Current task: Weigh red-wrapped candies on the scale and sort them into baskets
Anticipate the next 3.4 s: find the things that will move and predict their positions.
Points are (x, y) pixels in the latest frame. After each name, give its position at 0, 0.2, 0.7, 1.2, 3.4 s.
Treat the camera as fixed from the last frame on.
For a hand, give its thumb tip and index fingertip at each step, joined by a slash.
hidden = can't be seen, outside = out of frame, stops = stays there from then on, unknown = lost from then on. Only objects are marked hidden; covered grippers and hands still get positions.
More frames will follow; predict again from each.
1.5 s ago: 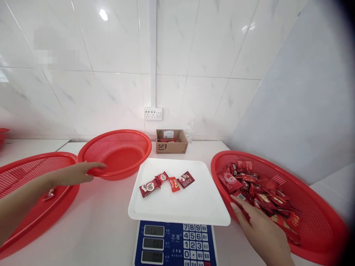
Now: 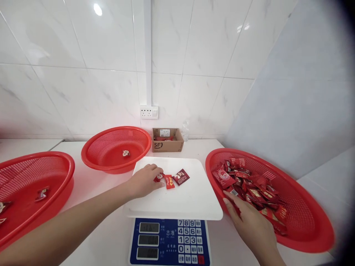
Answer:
small red and white candy: (160, 177) (160, 176) hidden hidden (127, 156)
small orange-red candy: (170, 182) (170, 182) (172, 186) (140, 150) (126, 144)
left hand: (163, 183)/(164, 175) (157, 177)/(165, 178) (171, 189)/(173, 185) (143, 152)/(141, 150) unknown
right hand: (228, 199)/(225, 194) (227, 200)/(224, 194) (227, 199)/(225, 193) (227, 200)/(224, 194) (223, 173)/(222, 169)

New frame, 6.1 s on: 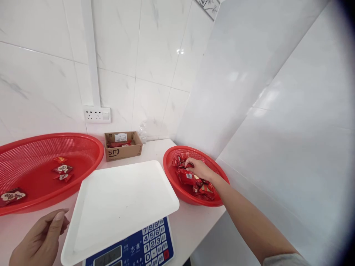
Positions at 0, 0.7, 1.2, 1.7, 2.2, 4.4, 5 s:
red packet with yellow characters: (187, 177) (171, 170) (144, 194) (144, 194) (146, 188) (139, 192) (139, 192)
small dark red candy: hidden (165, 157) (147, 170) (129, 183) (120, 198) stops
right hand: (188, 168)/(186, 167) (170, 162)/(169, 162) (155, 172)/(151, 171) (142, 179)/(137, 180) (150, 195)/(145, 178) (187, 189)/(187, 187) (182, 184)/(182, 182)

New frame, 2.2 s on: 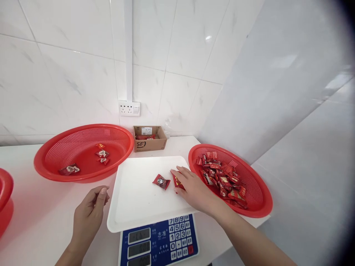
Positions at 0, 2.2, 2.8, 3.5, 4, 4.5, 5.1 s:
red packet with yellow characters: (178, 181) (165, 183) stops
small orange candy packet: hidden hidden hidden (215, 169) (188, 165) (163, 167) (163, 167)
pinkish red candy packet: hidden hidden hidden (222, 181) (196, 175) (185, 173) (206, 163)
right hand: (176, 188)/(171, 171) (213, 189)/(213, 188) (208, 183)/(207, 181) (212, 165)/(211, 169) (187, 158)/(183, 161) (177, 163)/(176, 162) (207, 159)/(203, 155)

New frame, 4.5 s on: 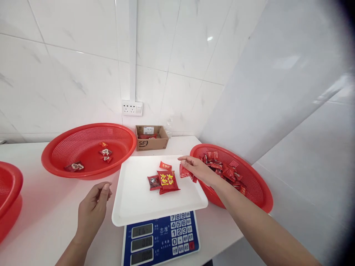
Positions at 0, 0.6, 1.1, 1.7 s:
pinkish red candy packet: (186, 171) (207, 162) hidden hidden
right hand: (179, 162)/(178, 161) (208, 158)/(204, 154) (210, 192)/(199, 177) (207, 185)/(201, 178)

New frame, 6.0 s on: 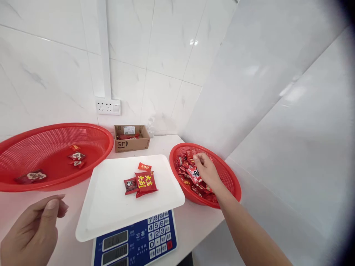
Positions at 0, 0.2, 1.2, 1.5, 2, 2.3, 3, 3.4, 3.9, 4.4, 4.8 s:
red packet with yellow characters: (145, 183) (145, 183) (145, 183) (145, 183) (145, 183) (144, 178) (144, 177) (140, 174) (137, 181) (132, 182) (131, 180)
small dark red candy: (131, 185) (131, 185) (131, 185) (131, 185) (131, 185) (133, 181) (119, 177) hidden hidden hidden (108, 182)
small orange candy packet: (145, 167) (145, 167) (145, 167) (145, 167) (145, 167) (145, 167) (147, 165) (146, 164) (146, 175) (145, 174) (143, 170)
red packet with black and white label: (194, 174) (179, 199) (151, 236) (158, 222) (154, 202) (149, 194) (149, 192) (147, 188) (142, 195) (140, 193) (147, 186)
right hand: (195, 156)/(195, 161) (184, 176)/(181, 173) (155, 247)/(150, 246) (163, 221)/(160, 229) (159, 207)/(152, 195) (152, 199)/(143, 190) (181, 189)/(176, 181) (188, 186)/(185, 179) (186, 189)/(184, 180) stops

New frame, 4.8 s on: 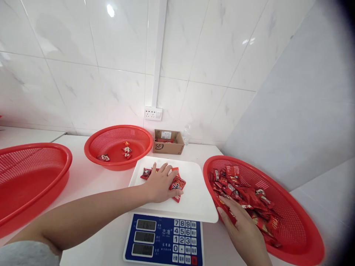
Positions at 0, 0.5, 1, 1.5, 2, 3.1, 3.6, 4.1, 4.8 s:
red plastic basket: (119, 147) (119, 147) (119, 147) (119, 147) (119, 147) hidden hidden (31, 222) (4, 196)
red plastic basket: (30, 181) (30, 181) (30, 181) (30, 181) (30, 181) (30, 181) (32, 163) (34, 145) (115, 149)
small dark red candy: (146, 174) (155, 180) (164, 187) (173, 195) hidden (170, 190) stops
red packet with black and white label: (177, 187) (176, 187) (186, 185) (186, 185) (182, 178) stops
left hand: (183, 192)/(178, 176) (174, 181)/(169, 166) (162, 215)/(178, 188) (181, 207)/(190, 183) (189, 193)/(186, 175) unknown

